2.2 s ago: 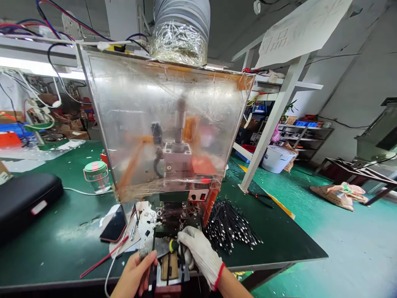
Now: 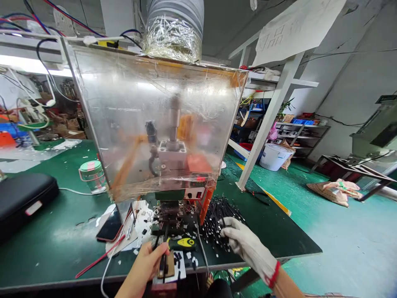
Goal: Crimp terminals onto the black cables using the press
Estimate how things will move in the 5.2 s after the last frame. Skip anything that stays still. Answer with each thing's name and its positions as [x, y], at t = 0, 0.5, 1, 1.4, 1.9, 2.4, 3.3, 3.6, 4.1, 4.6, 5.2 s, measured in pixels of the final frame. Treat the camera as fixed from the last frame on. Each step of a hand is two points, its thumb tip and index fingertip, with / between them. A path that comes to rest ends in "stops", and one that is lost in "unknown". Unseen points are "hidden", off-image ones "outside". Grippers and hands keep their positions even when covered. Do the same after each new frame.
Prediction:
bunch of black cables: [156, 245] [140, 256] [138, 257] [152, 261] hidden hidden [133, 258] [136, 259] [157, 264] [157, 241] [150, 245]
black cable: [223, 228] [179, 254] [175, 253] [170, 252] hidden hidden hidden hidden hidden hidden hidden
black cable: hidden hidden hidden hidden hidden [228, 228] [177, 252] [176, 252] [175, 274] hidden hidden
left hand: [169, 239]/[167, 255] [145, 251]/[148, 266] [147, 252]/[149, 269] [161, 262]/[161, 280] unknown
right hand: [222, 228]/[221, 226] [173, 231]/[175, 242] [171, 227]/[173, 238] [177, 252]/[181, 257] [232, 232]/[231, 239] [228, 229]/[226, 231] [173, 226]/[174, 236] [173, 225]/[175, 234] [182, 268]/[184, 278] [231, 231]/[233, 238] [195, 241]/[194, 252]

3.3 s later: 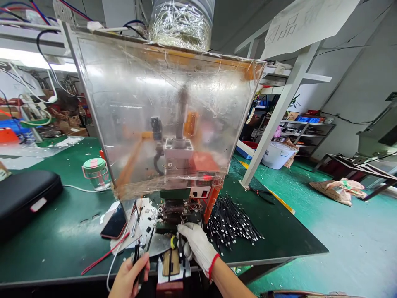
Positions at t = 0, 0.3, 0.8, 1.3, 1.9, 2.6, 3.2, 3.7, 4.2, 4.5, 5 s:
bunch of black cables: [139, 257] [142, 258] [164, 264] [162, 240] [155, 244] [139, 259] [146, 260] [151, 254] [155, 249] [157, 245] [138, 257]
black cable: [182, 251] [182, 251] [181, 274] hidden hidden hidden hidden hidden hidden hidden hidden
black cable: hidden hidden hidden hidden [207, 258] [182, 251] [175, 242] hidden hidden hidden hidden
black cable: hidden hidden hidden hidden hidden hidden hidden hidden hidden [232, 202] [184, 254]
left hand: [148, 250]/[150, 269] [154, 253]/[155, 270] [178, 276]/[171, 291] [174, 242]/[169, 250] [172, 240]/[169, 255] [152, 254]/[153, 270] [161, 253]/[160, 269] unknown
right hand: [177, 225]/[178, 234] [178, 224]/[180, 233] [189, 268]/[191, 278] [236, 230]/[238, 237] [200, 240]/[200, 251] [177, 225]/[177, 236] [181, 229]/[186, 238] [229, 227]/[228, 236] [220, 204]/[220, 209] [229, 204]/[227, 206] [180, 230]/[180, 236]

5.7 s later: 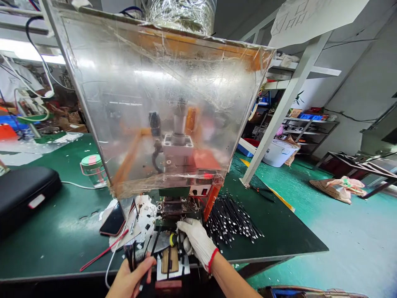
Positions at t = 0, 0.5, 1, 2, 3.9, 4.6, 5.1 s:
bunch of black cables: [134, 257] [157, 265] [166, 239] [133, 255] [170, 235] [141, 247] [132, 256]
black cable: [181, 248] [178, 273] hidden hidden hidden hidden hidden
black cable: hidden hidden hidden hidden hidden [212, 232] [181, 249]
left hand: [155, 253]/[154, 265] [169, 272]/[165, 273] [180, 238]/[174, 248] [149, 249]/[148, 264] [186, 234]/[180, 240] [156, 243]/[155, 258] [148, 251]/[147, 267]
right hand: [178, 222]/[179, 230] [190, 260]/[192, 270] [217, 214]/[217, 217] [180, 230]/[181, 239] [242, 209]/[240, 214] [212, 224]/[208, 223] [177, 224]/[178, 232]

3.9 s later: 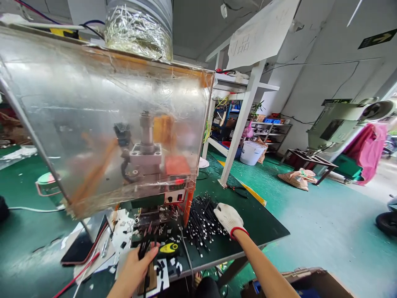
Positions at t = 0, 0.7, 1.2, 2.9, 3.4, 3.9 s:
bunch of black cables: [145, 248] [111, 268] [98, 281] [151, 244] [119, 265] [100, 276]
black cable: hidden [189, 236] [158, 262] hidden hidden hidden
black cable: hidden hidden hidden hidden [168, 264] [159, 261]
left hand: [161, 243]/[157, 251] [128, 260]/[128, 277] [117, 270]/[117, 290] [163, 244]/[159, 248] [136, 257]/[138, 275] [118, 268]/[123, 274]
right hand: [218, 209]/[217, 214] [188, 228]/[185, 228] [154, 235]/[155, 243] [220, 229]/[220, 232] [165, 245]/[166, 253] [155, 234]/[155, 244]

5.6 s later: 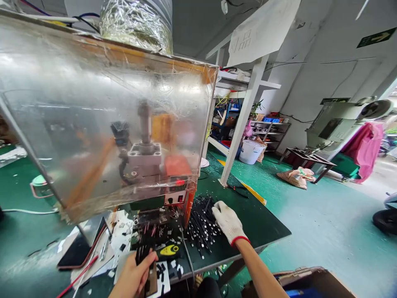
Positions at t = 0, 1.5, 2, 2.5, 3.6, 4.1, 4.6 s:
bunch of black cables: [145, 248] [116, 279] hidden hidden hidden [122, 275] [131, 266]
black cable: hidden hidden hidden hidden [159, 264] [145, 259] hidden
left hand: [156, 250]/[154, 266] [129, 278]/outside unknown
right hand: [215, 210]/[213, 212] [154, 237]/[157, 245] [218, 201]/[216, 203] [211, 196]/[211, 201] [154, 237]/[158, 243] [151, 247]/[154, 247] [215, 219]/[213, 224]

